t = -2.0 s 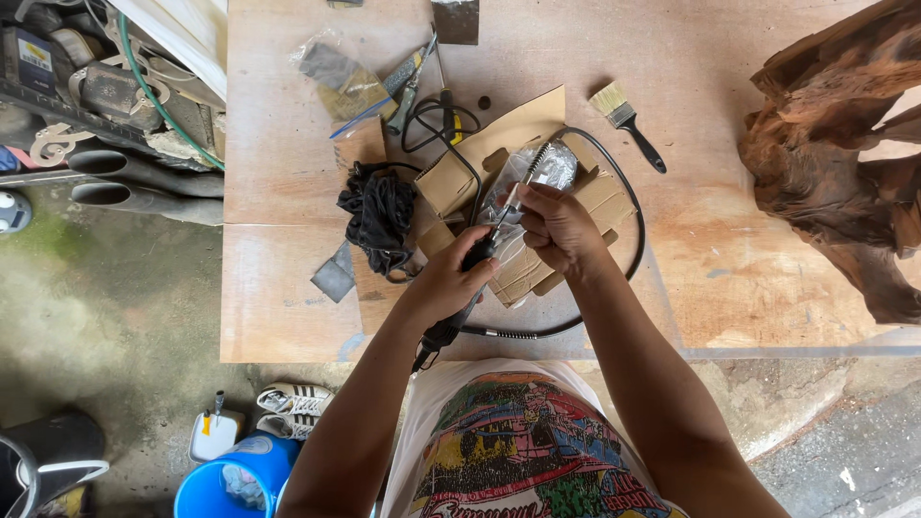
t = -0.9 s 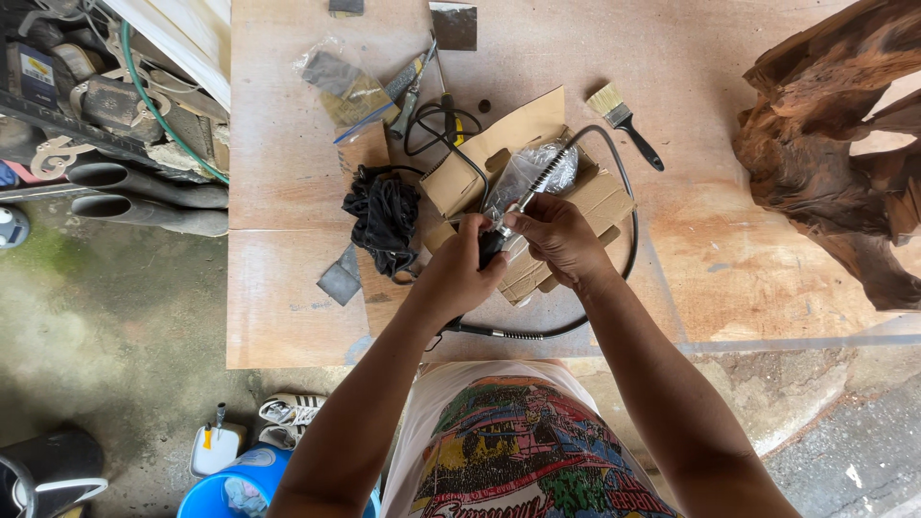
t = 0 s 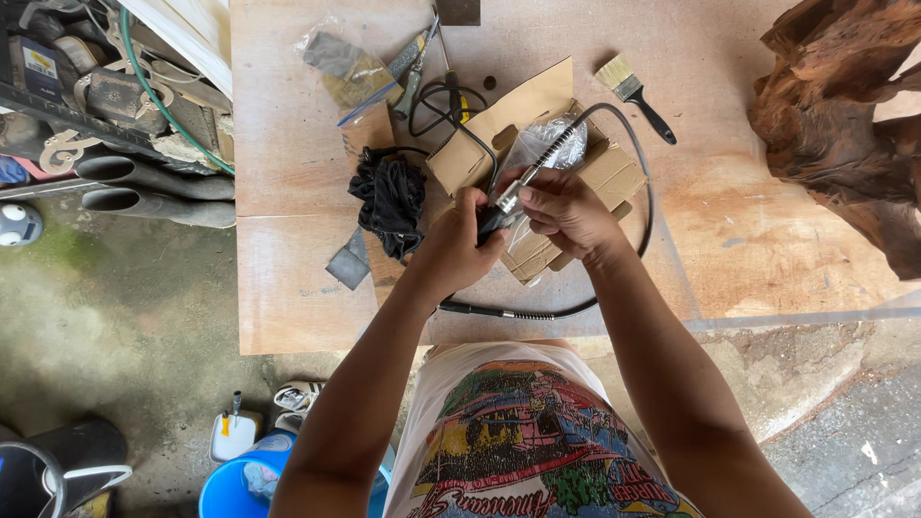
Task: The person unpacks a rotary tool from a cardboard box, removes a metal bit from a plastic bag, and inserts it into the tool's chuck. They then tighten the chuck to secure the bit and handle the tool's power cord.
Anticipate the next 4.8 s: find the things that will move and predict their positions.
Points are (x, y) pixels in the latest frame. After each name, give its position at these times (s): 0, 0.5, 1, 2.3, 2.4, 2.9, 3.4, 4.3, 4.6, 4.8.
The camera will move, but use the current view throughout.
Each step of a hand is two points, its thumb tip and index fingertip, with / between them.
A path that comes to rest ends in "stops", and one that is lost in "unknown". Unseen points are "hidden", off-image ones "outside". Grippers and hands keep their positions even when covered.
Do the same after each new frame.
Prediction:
black rotary tool: (486, 226) (496, 229) (501, 227) (493, 226) (494, 225) (493, 233) (465, 274) (487, 284) (497, 289) (500, 285)
black flexible shaft attachment: (646, 173) (647, 179) (667, 200) (671, 159) (680, 160) (675, 182) (698, 149) (680, 250) (660, 242) (679, 235)
left hand: (503, 232)/(485, 201) (511, 239)/(493, 207) (514, 236)/(495, 203) (515, 222)/(501, 198) (515, 220)/(505, 200) (520, 223)/(510, 210) (509, 224)/(498, 214) (515, 223)/(531, 236) (537, 211)/(538, 224) (540, 211)/(545, 234)
right hand: (517, 190)/(513, 185) (513, 192)/(511, 186) (509, 186)/(522, 194) (487, 185)/(502, 198) (493, 185)/(506, 201) (510, 334)/(521, 298) (657, 307)/(672, 293) (761, 158)/(759, 183) (787, 161)/(761, 157) (757, 179)/(738, 185)

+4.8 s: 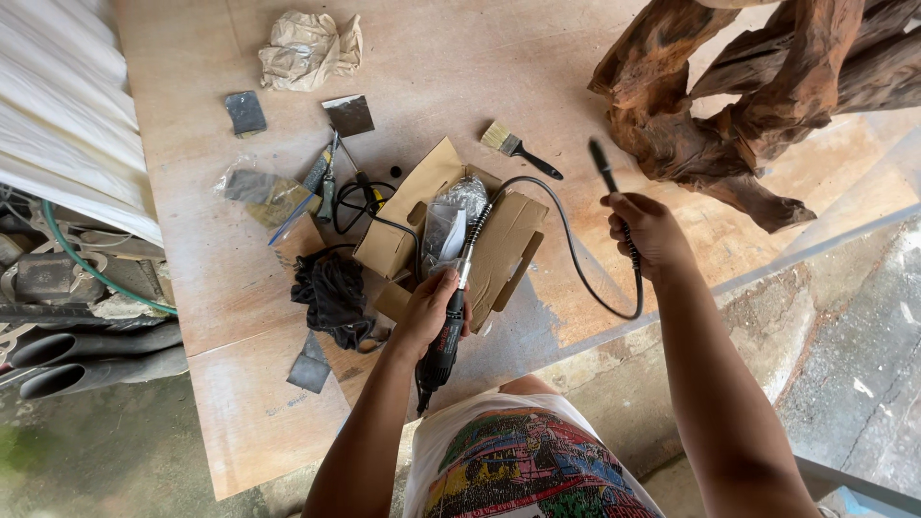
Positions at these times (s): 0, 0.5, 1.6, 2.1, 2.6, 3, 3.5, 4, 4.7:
black rotary tool: (442, 345) (455, 347) (462, 347) (457, 343) (467, 337) (486, 335) (464, 338) (481, 304) (459, 345)
black flexible shaft attachment: (573, 256) (583, 255) (703, 258) (720, 215) (733, 185) (703, 185) (693, 200) (693, 204) (699, 185)
left hand: (455, 271)/(467, 289) (475, 272)/(487, 297) (496, 328)/(487, 316) (499, 304)/(495, 311) (510, 306)/(507, 309) (512, 317)/(512, 291) (497, 328)/(500, 310) (506, 297)/(501, 291) (490, 305)/(505, 323)
right hand: (612, 196)/(604, 203) (646, 228)/(654, 218) (475, 261)/(496, 270) (497, 281)/(477, 254) (513, 279)/(500, 255) (501, 266)/(508, 260) (490, 274)/(482, 267) (489, 255)/(511, 277) (504, 294)/(489, 275)

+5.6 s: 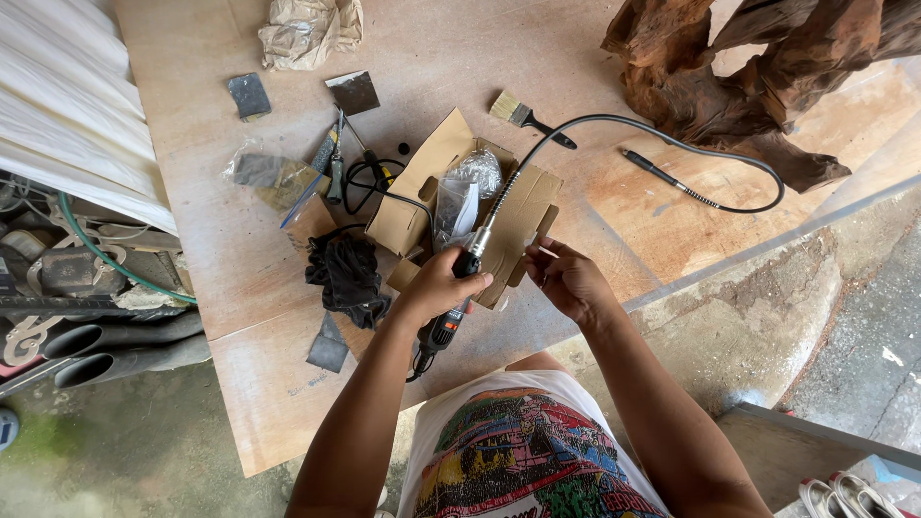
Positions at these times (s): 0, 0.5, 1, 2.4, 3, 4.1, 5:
black rotary tool: (448, 309) (400, 308) (413, 305) (419, 306) (421, 302) (450, 300) (412, 269)
black flexible shaft attachment: (676, 142) (625, 144) (622, 140) (660, 143) (661, 148) (702, 131) (533, 119)
left hand: (488, 280)/(481, 271) (435, 280)/(434, 267) (446, 278)/(444, 265) (466, 301)/(460, 291) (457, 296)/(452, 286) (486, 280)/(479, 281) (425, 214)/(427, 219)
right hand: (544, 271)/(539, 240) (498, 227)/(493, 211) (495, 226)/(495, 210) (454, 241)/(468, 251) (460, 247)/(475, 257) (637, 202)/(649, 188) (674, 234)/(684, 205)

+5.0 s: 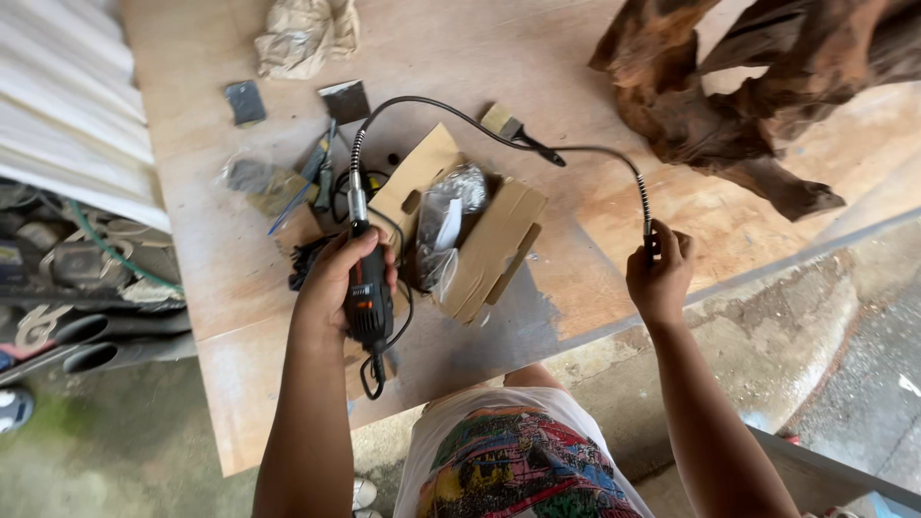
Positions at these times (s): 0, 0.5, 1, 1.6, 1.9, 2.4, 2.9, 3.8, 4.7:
black rotary tool: (367, 291) (362, 307) (481, 274) (553, 285) (528, 269) (505, 257) (512, 255) (487, 124) (496, 161)
black flexible shaft attachment: (497, 138) (448, 133) (382, 110) (477, 74) (462, 91) (466, 96) (523, 84) (503, 51) (506, 16)
black power cord: (403, 288) (403, 288) (403, 288) (403, 267) (392, 266) (372, 302) (391, 290) (391, 290) (392, 138)
open cardboard box: (458, 223) (458, 223) (458, 223) (458, 223) (458, 223) (458, 223) (431, 246) (426, 80) (371, 47)
clear plastic bag of metal bits: (437, 270) (437, 270) (437, 270) (437, 270) (437, 270) (437, 270) (437, 270) (443, 121) (383, 67)
left hand: (380, 237)/(384, 240) (376, 270)/(372, 253) (468, 259)/(462, 212) (376, 218)/(353, 196) (384, 233)/(372, 205) (341, 318)/(341, 307) (369, 269)/(348, 245) (383, 115)/(385, 107) (341, 129)/(336, 127)
right hand: (648, 251)/(657, 222) (623, 227)/(631, 204) (472, 297)/(474, 275) (557, 273)/(536, 273) (512, 268)/(517, 272) (479, 269)/(497, 265) (484, 262)/(500, 259) (458, 135)/(480, 135) (465, 164)/(484, 167)

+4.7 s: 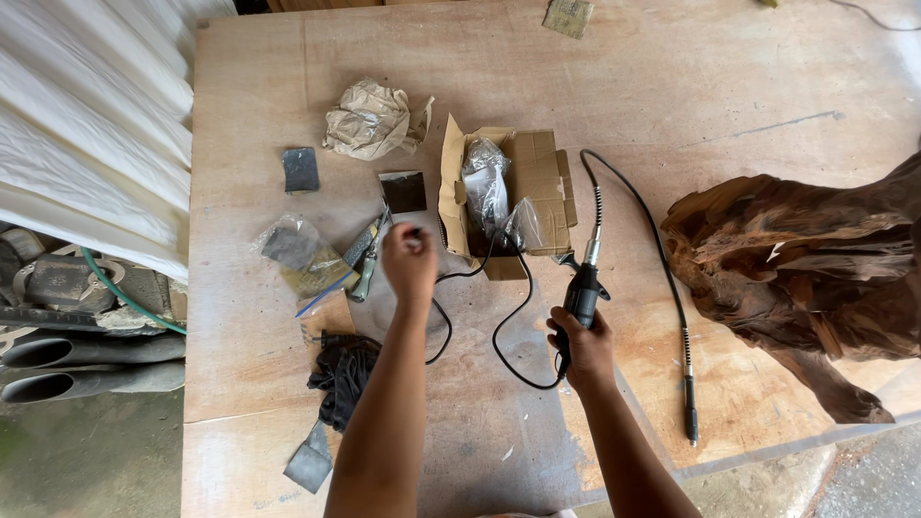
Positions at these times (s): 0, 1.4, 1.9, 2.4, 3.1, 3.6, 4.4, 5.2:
black rotary tool: (578, 309) (563, 270) (555, 314) (556, 322) stops
black power cord: (482, 266) (468, 319) (488, 355) (492, 359) (484, 390) (485, 402) (415, 391) (415, 391)
open cardboard box: (504, 194) (504, 194) (492, 194) (462, 265) stops
clear plastic bag of metal bits: (521, 227) (521, 227) (521, 227) (521, 227) (521, 227) (462, 324) (540, 377) (476, 436)
left hand: (423, 233)/(418, 229) (514, 356)/(517, 363) (463, 249)/(455, 282) (455, 306)/(455, 311) (441, 347)/(439, 354) (433, 355)/(406, 345) (494, 369)/(485, 346) (437, 385)/(447, 371)
right hand: (547, 307)/(563, 310) (542, 270)/(554, 272) (537, 323)/(571, 314) (573, 278)/(570, 271) (505, 317)/(504, 296) (470, 329)/(467, 323) (554, 340)/(542, 352) (535, 380)/(538, 369)

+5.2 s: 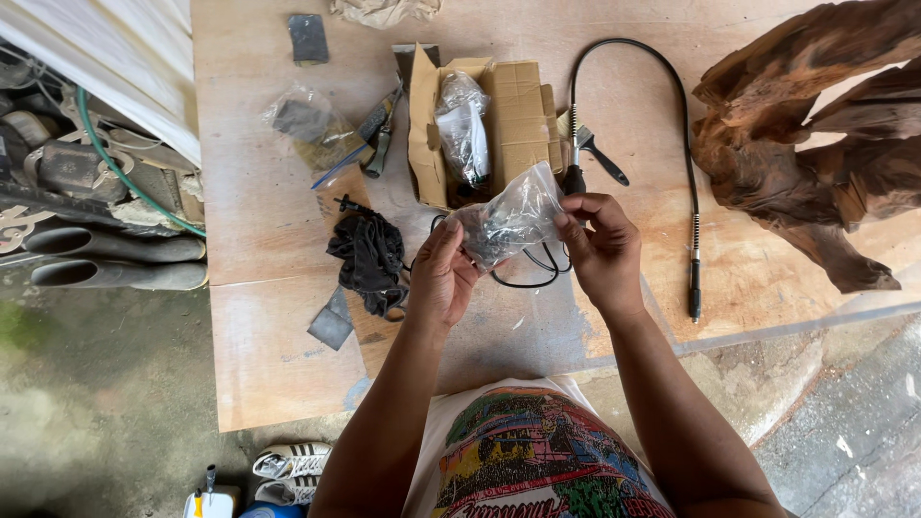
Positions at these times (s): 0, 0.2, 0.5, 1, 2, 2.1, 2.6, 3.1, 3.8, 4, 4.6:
clear plastic bag of metal bits: (508, 220) (501, 217) (509, 229) (524, 252) (530, 261) (529, 261) (528, 253) (529, 256) (537, 253) stops
left hand: (460, 221)/(470, 211) (487, 242)/(474, 216) (486, 255)/(471, 210) (485, 255)/(489, 215) (488, 248)/(501, 215) (490, 243)/(504, 209) (501, 275)/(489, 204) (492, 262)/(488, 200) (493, 249)/(493, 206) (500, 241)/(499, 208) (491, 236)/(485, 227)
right hand: (558, 217)/(562, 207) (546, 220)/(550, 201) (581, 209)/(567, 240) (558, 260)/(537, 258) (537, 263)/(532, 257) (535, 265)/(526, 258) (536, 259)/(527, 242) (539, 267)/(517, 244) (544, 258)/(538, 241) (554, 256)/(550, 252) (562, 249)/(549, 228)

